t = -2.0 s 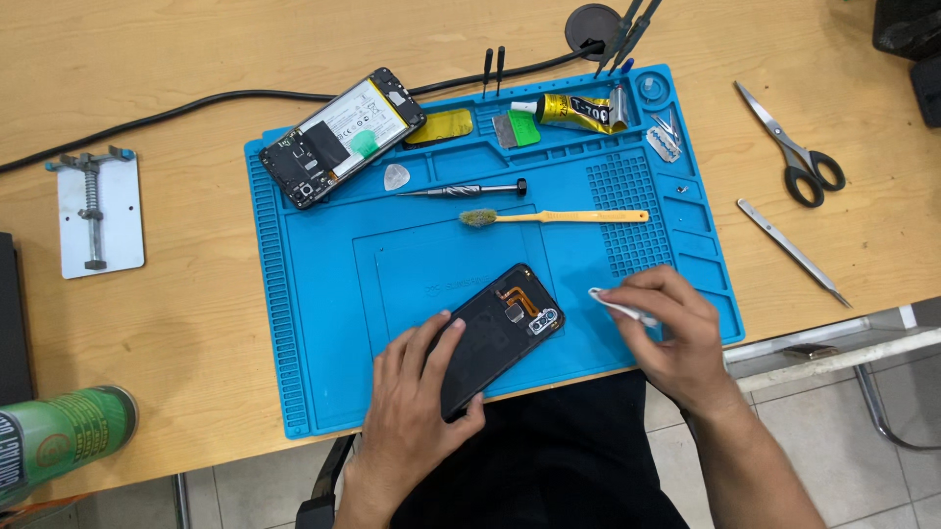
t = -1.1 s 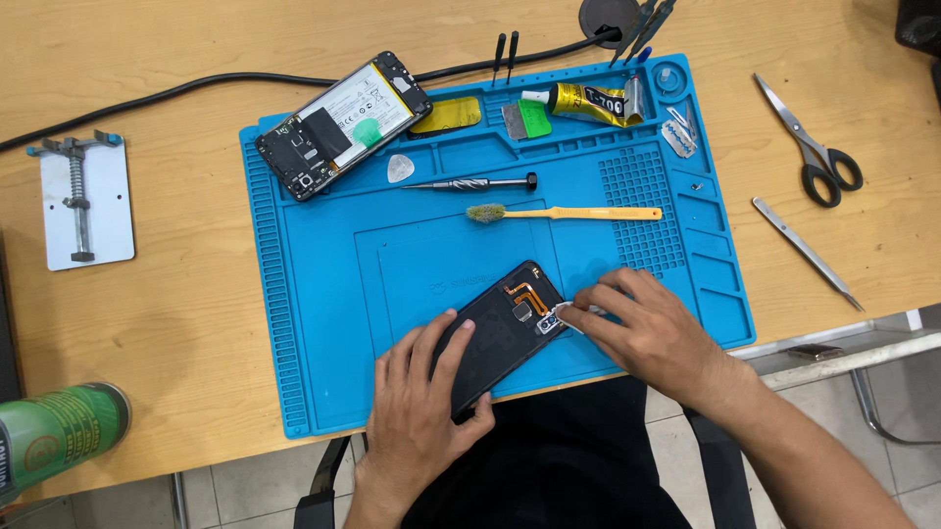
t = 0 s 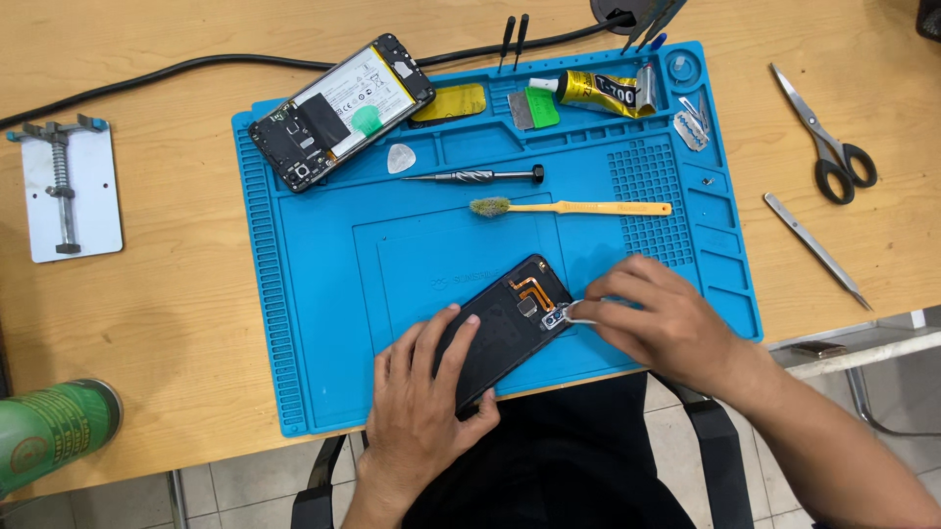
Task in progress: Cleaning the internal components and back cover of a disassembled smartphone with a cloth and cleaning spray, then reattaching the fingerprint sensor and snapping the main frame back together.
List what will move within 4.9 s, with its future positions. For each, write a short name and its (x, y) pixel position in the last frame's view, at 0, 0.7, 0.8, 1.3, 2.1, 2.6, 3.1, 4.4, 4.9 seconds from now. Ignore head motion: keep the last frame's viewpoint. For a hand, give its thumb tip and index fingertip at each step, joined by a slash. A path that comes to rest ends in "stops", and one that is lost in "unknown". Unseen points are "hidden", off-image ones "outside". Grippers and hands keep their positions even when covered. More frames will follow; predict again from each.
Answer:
small white cleaning cloth: (570, 313) (561, 312) (559, 313) (553, 318) (611, 306) (558, 331) (581, 365) (278, 361) (271, 358)
left hand: (491, 394)/(474, 327) (490, 394)/(474, 326) (490, 395)/(474, 325) (490, 394)/(474, 324) (491, 394)/(475, 325) (492, 391)/(476, 322) (511, 398)/(482, 332) (253, 362)/(222, 342) (254, 357)/(229, 338)
right hand: (585, 327)/(575, 316) (579, 342)/(566, 322) (572, 338)/(555, 324) (564, 343)/(555, 327) (615, 311)/(600, 311) (563, 353)/(554, 341) (581, 377)/(572, 361) (707, 316)/(709, 290) (712, 188)/(709, 176)

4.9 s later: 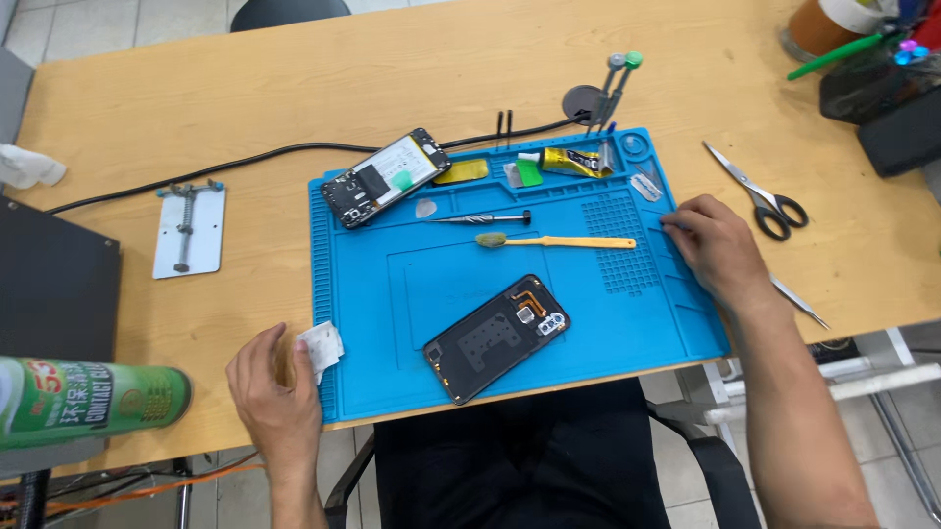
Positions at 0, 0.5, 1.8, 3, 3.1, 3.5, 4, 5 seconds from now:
phone body with exposed battery: (385, 178) (385, 178) (512, 263) (526, 337) (527, 335) (542, 347) (532, 374) (523, 401)
left hand: (299, 350)/(283, 335) (302, 327)/(295, 307) (484, 255)/(485, 235) (496, 345)/(499, 326) (503, 348)/(481, 290) (502, 336)/(497, 316) (510, 354)/(504, 339) (529, 369)/(504, 379)
right hand: (669, 234)/(666, 227) (673, 237)/(667, 230) (528, 249)/(511, 231) (553, 310)/(546, 296) (547, 317)/(541, 301) (545, 346)/(539, 329) (540, 369)/(522, 353) (523, 391)/(514, 372)

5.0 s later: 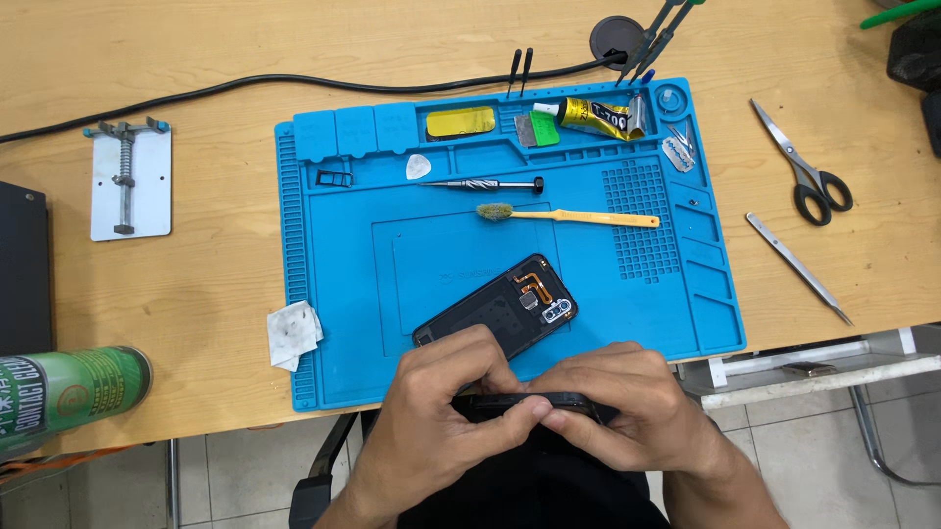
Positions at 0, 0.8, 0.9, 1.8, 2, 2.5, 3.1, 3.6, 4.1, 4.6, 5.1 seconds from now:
phone body with exposed battery: (529, 406) (531, 405) (536, 402) (547, 420) (554, 411) (542, 398) (550, 390) (575, 367) (593, 317) (552, 350) (536, 358)
left hand: (550, 404)/(519, 411) (549, 408)/(507, 403) (537, 406)/(514, 401) (583, 427)/(525, 421) (559, 415)/(540, 411) (529, 411)/(547, 387) (548, 386)/(564, 353) (548, 398)/(544, 379) (596, 372)/(593, 355) (516, 341)/(523, 345) (500, 360)/(504, 369)
right hand: (541, 424)/(529, 396) (527, 424)/(516, 395) (531, 426)/(522, 398) (546, 436)/(530, 409) (541, 433)/(534, 404) (542, 422)/(532, 398) (556, 411)/(552, 390) (645, 345)/(606, 308) (635, 328)/(611, 272) (573, 351)/(545, 307) (550, 355)/(528, 315)

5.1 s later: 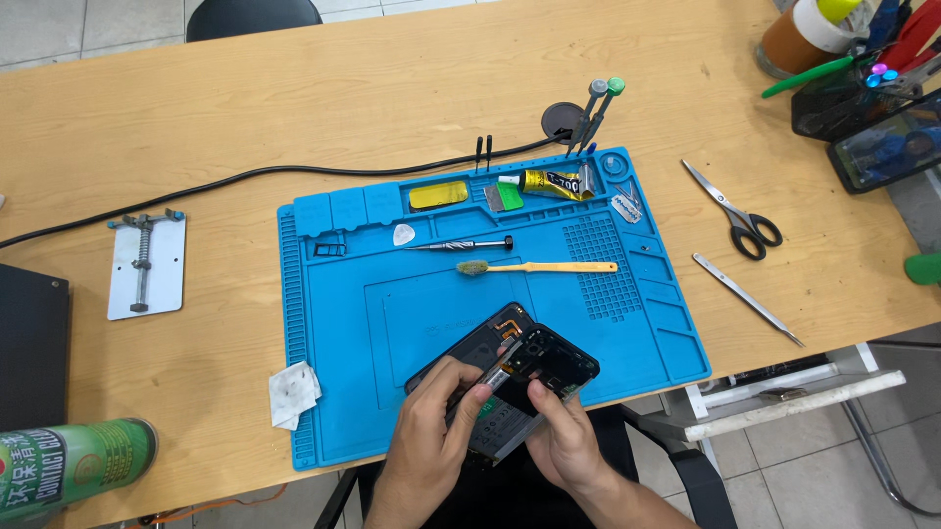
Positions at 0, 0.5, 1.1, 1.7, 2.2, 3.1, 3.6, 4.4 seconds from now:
blue phone back cover with black inside: (470, 357) (470, 357) (469, 378) (375, 213) stops
phone body with exposed battery: (522, 391) (487, 387) (298, 385) (436, 393) (474, 367) stops
left hand: (487, 390)/(492, 401) (446, 398)/(454, 404) (256, 390)/(282, 419) (424, 380)/(426, 376) (479, 350)/(471, 340) (485, 402)/(471, 352) (471, 397)/(493, 362) (475, 410)/(486, 372)
right hand: (535, 388)/(513, 354) (541, 409)/(516, 391) (501, 416)/(461, 349) (388, 259)/(367, 191) (513, 285)/(497, 248) (520, 400)/(500, 367) (523, 420)/(500, 380) (650, 362)/(651, 368)

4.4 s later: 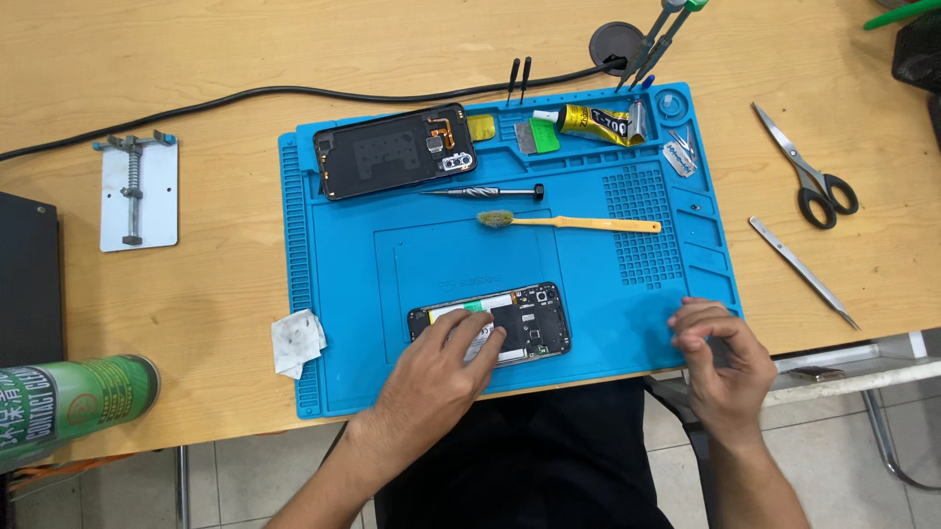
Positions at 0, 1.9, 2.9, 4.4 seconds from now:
blue phone back cover with black inside: (394, 151) (394, 151) (477, 236) (508, 311)
left hand: (486, 373)/(501, 336) (447, 464)/(414, 379) (408, 258)/(427, 246) (456, 329)/(469, 327)
right hand: (685, 341)/(685, 346) (468, 456)/(413, 446) (611, 323)/(609, 300) (547, 350)/(542, 355)

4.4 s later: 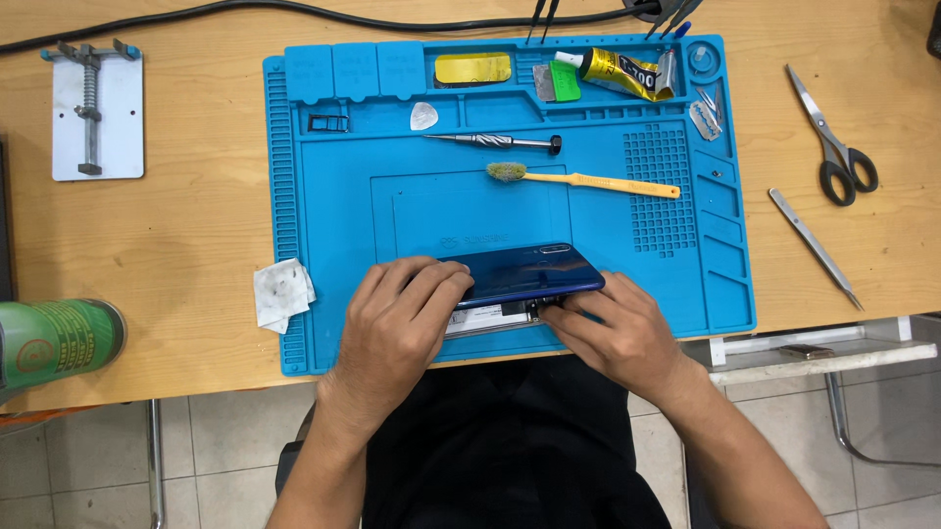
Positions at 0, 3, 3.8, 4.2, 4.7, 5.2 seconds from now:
blue phone back cover with black inside: (512, 276) (500, 287) stops
left hand: (457, 293)/(471, 291) (457, 347)/(469, 301) (476, 347)/(473, 307) (342, 253)/(337, 221) (346, 154)/(352, 119) (374, 305)/(368, 274)
right hand: (549, 320)/(544, 325) outside (642, 278)/(641, 266) (622, 285)/(623, 260) (697, 247)/(688, 237) (719, 188)/(718, 188)

